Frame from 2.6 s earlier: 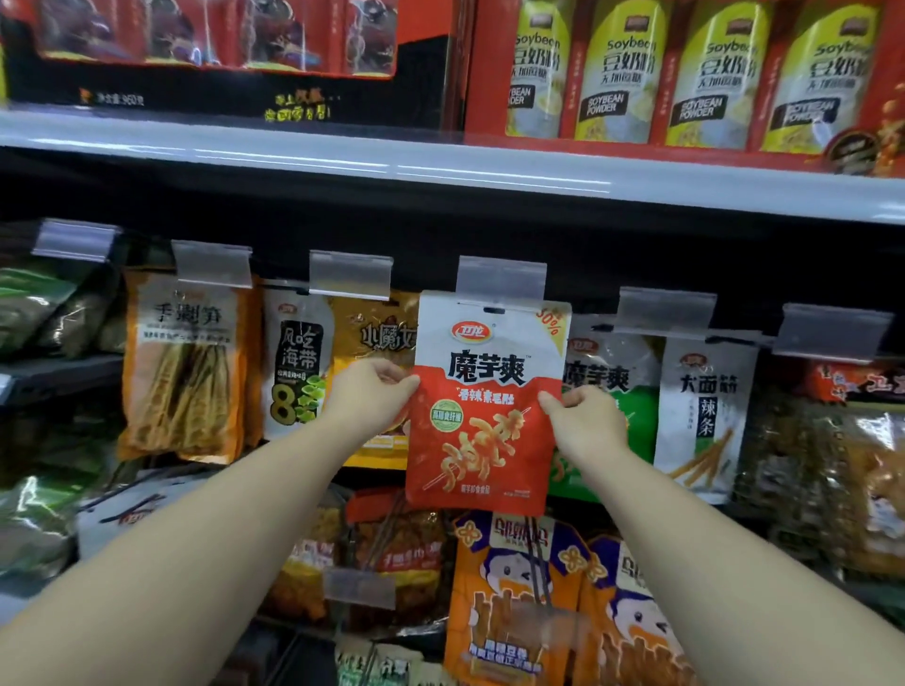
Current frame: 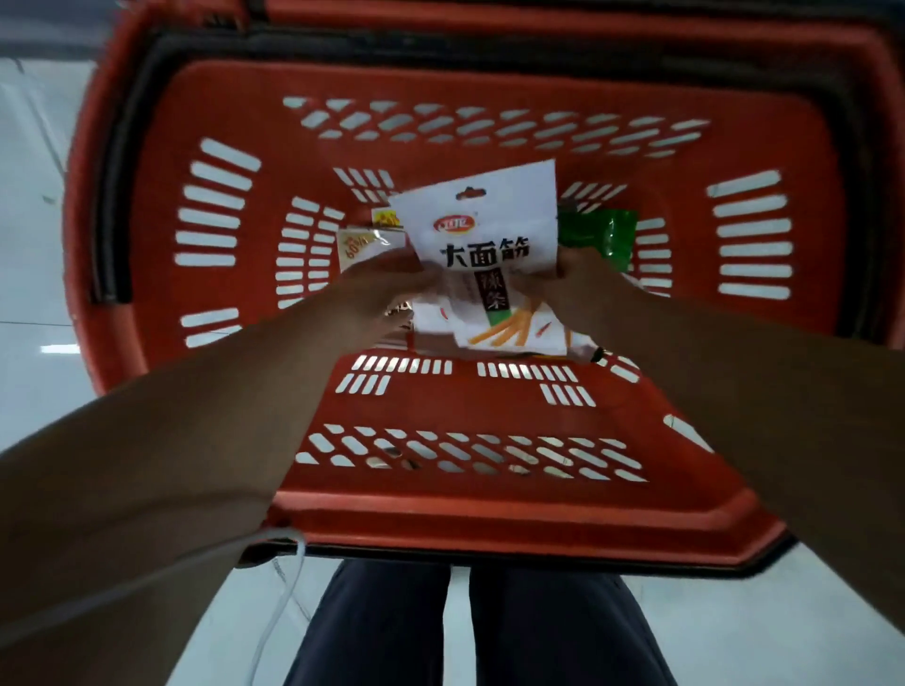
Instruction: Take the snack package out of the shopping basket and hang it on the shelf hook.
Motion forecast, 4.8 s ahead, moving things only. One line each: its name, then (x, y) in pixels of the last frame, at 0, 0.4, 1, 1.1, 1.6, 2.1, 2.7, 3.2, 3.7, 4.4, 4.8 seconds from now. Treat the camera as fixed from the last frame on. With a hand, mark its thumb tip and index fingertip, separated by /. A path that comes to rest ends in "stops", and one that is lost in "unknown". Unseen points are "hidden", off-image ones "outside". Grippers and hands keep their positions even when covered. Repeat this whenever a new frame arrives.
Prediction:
white spicy strip snack package: (488, 262) (507, 243) hidden hidden hidden hidden hidden hidden hidden hidden hidden
left hand: (441, 290)/(439, 282) (444, 240)/(448, 240) unknown
right hand: (507, 280)/(502, 262) (527, 265)/(520, 267) unknown

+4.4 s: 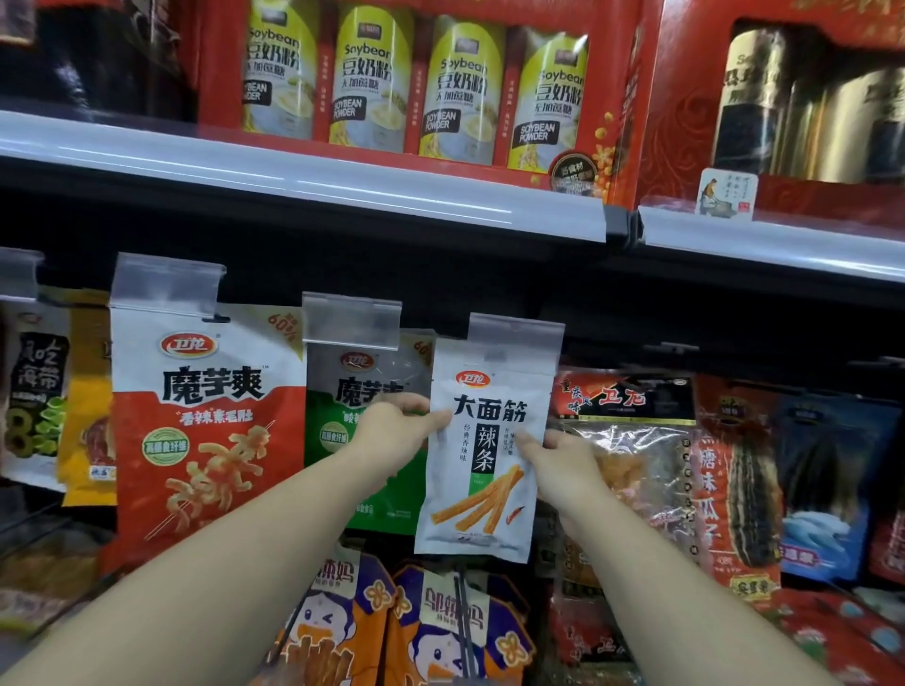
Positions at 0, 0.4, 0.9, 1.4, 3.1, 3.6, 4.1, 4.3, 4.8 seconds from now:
white spicy strip snack package: (485, 450) (485, 446) (512, 442) (530, 446) stops
left hand: (448, 408)/(441, 422) (440, 435)/(431, 435) (312, 476)/(309, 482) outside unknown
right hand: (515, 427)/(509, 442) (513, 461)/(531, 448) (490, 497)/(515, 453) outside/(218, 684) outside outside outside outside outside

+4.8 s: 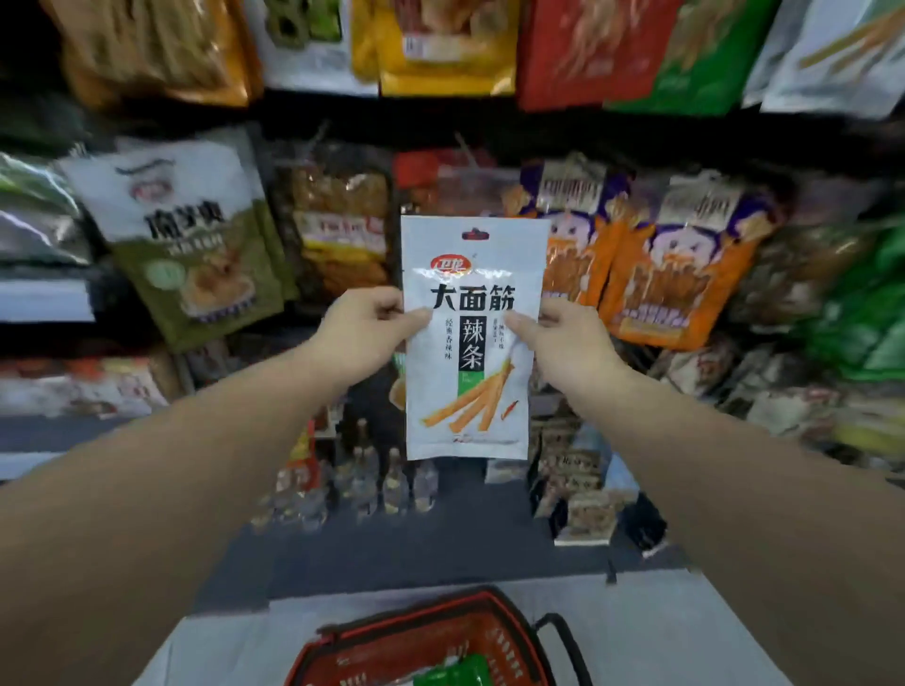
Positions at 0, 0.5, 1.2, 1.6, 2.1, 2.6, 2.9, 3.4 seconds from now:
white spicy strip snack package: (471, 337) outside (883, 28) outside outside outside outside outside
left hand: (430, 315)/(432, 326) outside outside outside outside outside outside outside
right hand: (507, 310)/(502, 306) outside outside outside outside outside outside outside

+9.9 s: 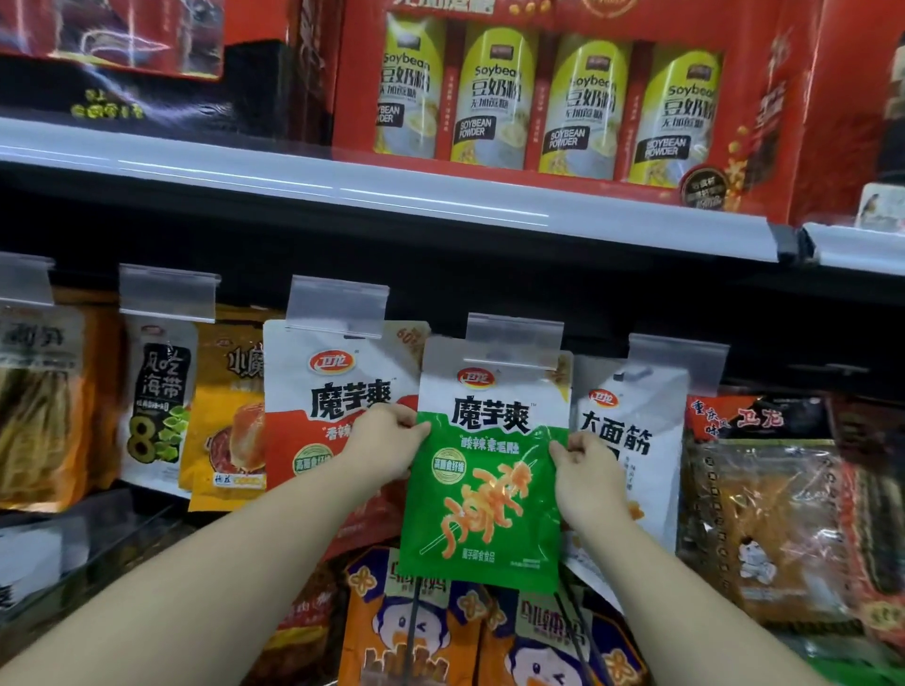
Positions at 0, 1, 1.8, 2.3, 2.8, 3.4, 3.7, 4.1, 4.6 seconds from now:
green and white konjac snack package: (488, 461) (477, 441) stops
left hand: (427, 423)/(428, 438) (302, 565)/(293, 560) outside unknown
right hand: (553, 439)/(553, 447) (478, 587)/(477, 547) outside unknown

